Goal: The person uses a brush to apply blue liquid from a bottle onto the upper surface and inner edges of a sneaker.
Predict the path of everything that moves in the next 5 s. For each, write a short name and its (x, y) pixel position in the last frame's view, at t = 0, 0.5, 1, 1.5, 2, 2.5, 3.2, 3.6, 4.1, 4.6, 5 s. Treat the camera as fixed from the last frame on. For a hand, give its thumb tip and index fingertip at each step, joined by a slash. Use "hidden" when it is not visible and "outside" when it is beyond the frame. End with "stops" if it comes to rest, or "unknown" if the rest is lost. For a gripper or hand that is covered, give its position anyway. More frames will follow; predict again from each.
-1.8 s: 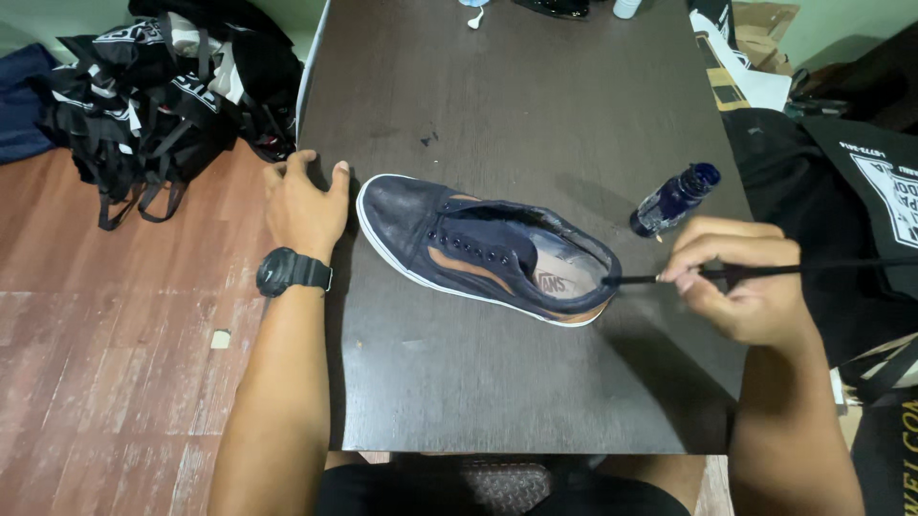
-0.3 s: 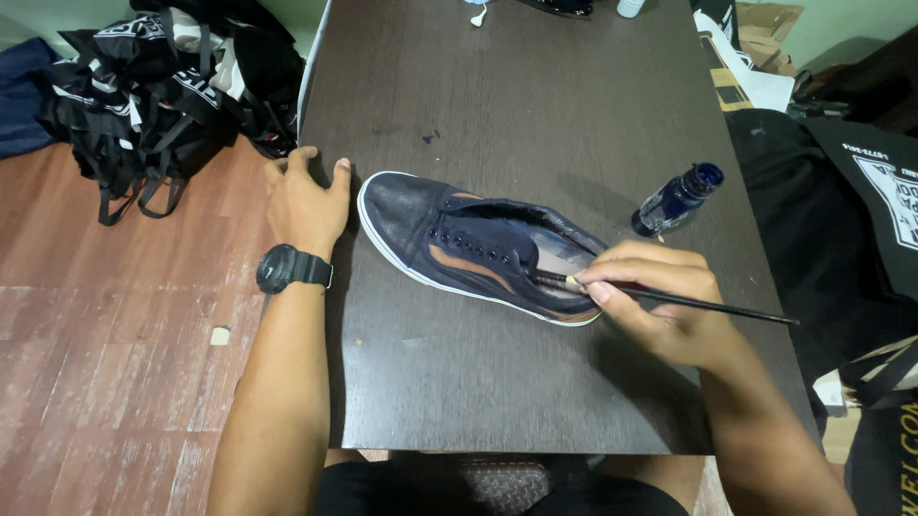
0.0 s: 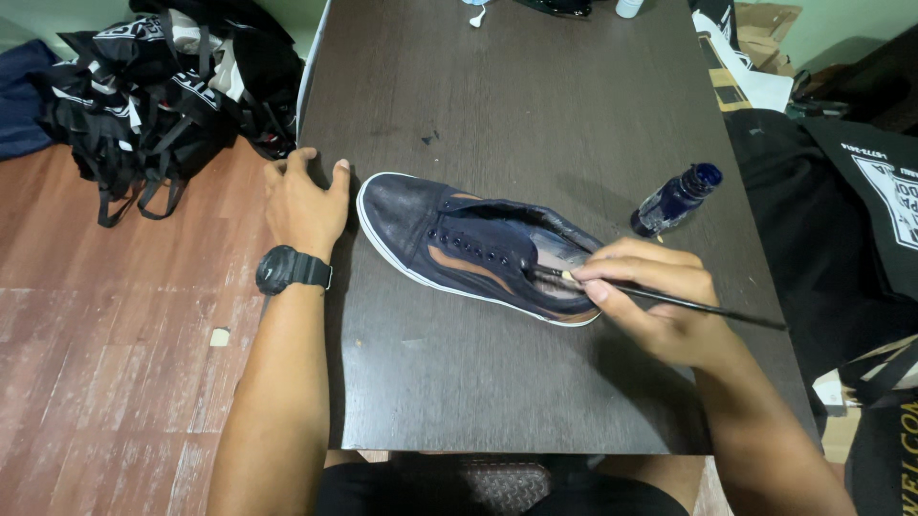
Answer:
thin black paintbrush: (657, 297) (857, 185) (768, 144) (759, 155) (847, 153) (640, 232) (660, 281) (652, 284) (658, 295) (668, 291) (674, 283)
right hand: (588, 279)/(573, 277) (844, 159)/(834, 174) (764, 117)/(764, 119) (758, 132)/(752, 152) outside (685, 236)/(670, 223) (599, 268)/(606, 262) (589, 271)/(589, 269) (587, 279)/(590, 284) (595, 280)/(594, 283) (605, 271)/(600, 275)

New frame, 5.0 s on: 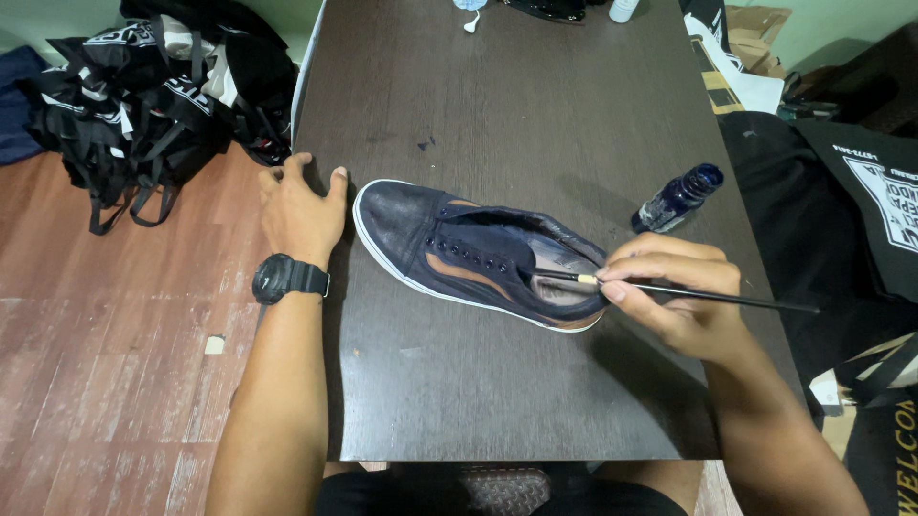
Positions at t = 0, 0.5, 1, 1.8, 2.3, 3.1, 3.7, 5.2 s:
thin black paintbrush: (673, 291) (665, 298) (678, 304) (698, 300) (693, 299) (737, 296) (700, 296) (665, 310)
right hand: (603, 279)/(598, 283) (597, 288)/(586, 292) (600, 297)/(593, 307) (616, 303)/(611, 307) (614, 303)/(607, 304) (643, 300)/(646, 309) (626, 296)/(613, 291) (599, 298)/(582, 300)

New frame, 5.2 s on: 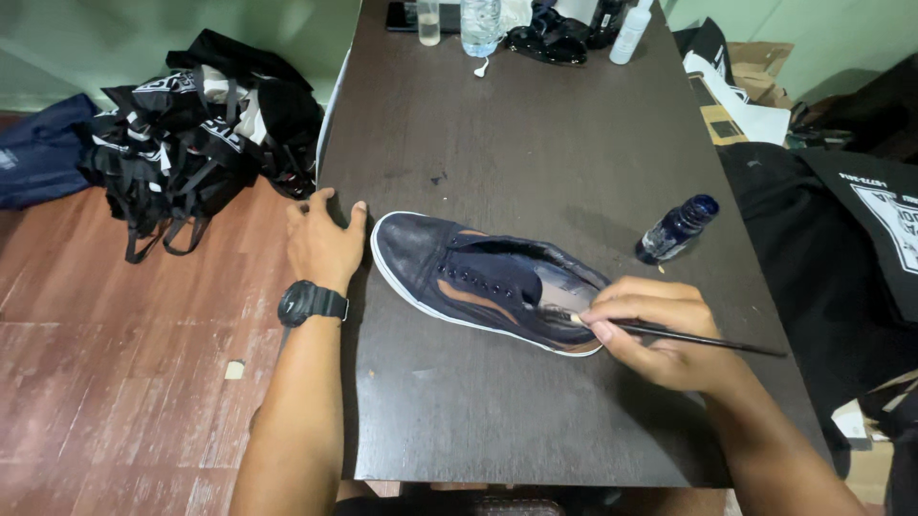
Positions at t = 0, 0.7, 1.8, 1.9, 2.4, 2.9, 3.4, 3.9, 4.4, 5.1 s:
navy sneaker with brown stripe: (496, 284) (496, 284) (496, 284) (496, 284) (496, 284) (496, 284) (496, 284) (522, 276) (523, 287) (526, 294)
thin black paintbrush: (660, 333) (675, 333) (687, 334) (695, 335) (753, 331) (764, 317) (717, 274) (716, 245) (740, 321) (719, 308)
left hand: (360, 209)/(330, 196) (359, 207)/(329, 194) (358, 206)/(330, 193) (358, 206)/(331, 194) (358, 206)/(329, 193) (357, 206)/(330, 194) (355, 191)/(372, 250) (422, 189)/(431, 179) (439, 206)/(457, 175) (445, 213)/(457, 177)
right hand: (598, 321)/(581, 323) (604, 323)/(595, 334) (616, 324)/(604, 329) (618, 329)/(606, 336) (654, 319)/(648, 334) (683, 311)/(679, 319) (672, 253)/(646, 230) (747, 256)/(690, 199) (638, 321)/(627, 321) (617, 323)/(607, 325)

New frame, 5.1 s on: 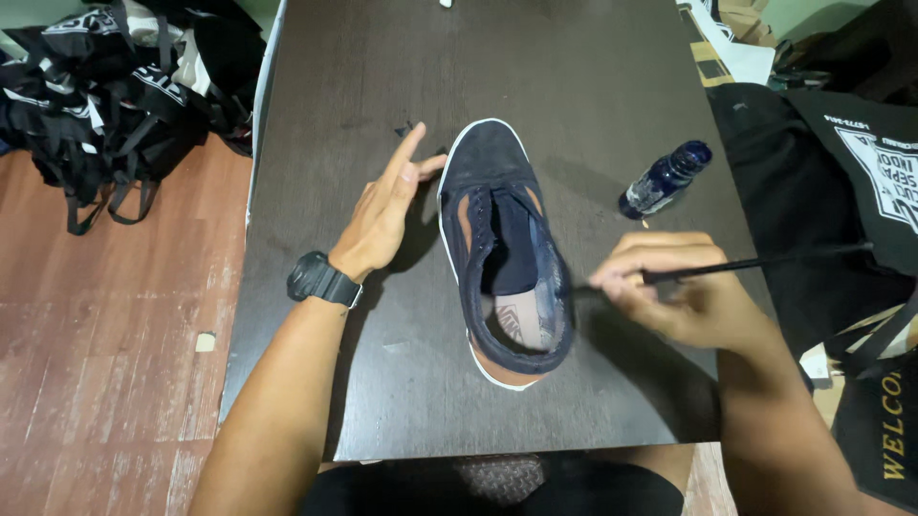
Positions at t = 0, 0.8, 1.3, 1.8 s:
navy sneaker with brown stripe: (503, 254) (503, 254) (479, 251) (481, 253)
thin black paintbrush: (714, 268) (828, 122) (781, 117) (728, 131)
left hand: (407, 168)/(422, 125) (560, 386)/(409, 343) (459, 380)/(317, 333) (478, 369)/(340, 322)
right hand: (602, 287)/(591, 289) (756, 117)/(762, 135) (708, 145)/(734, 138) (696, 137)/(702, 144)

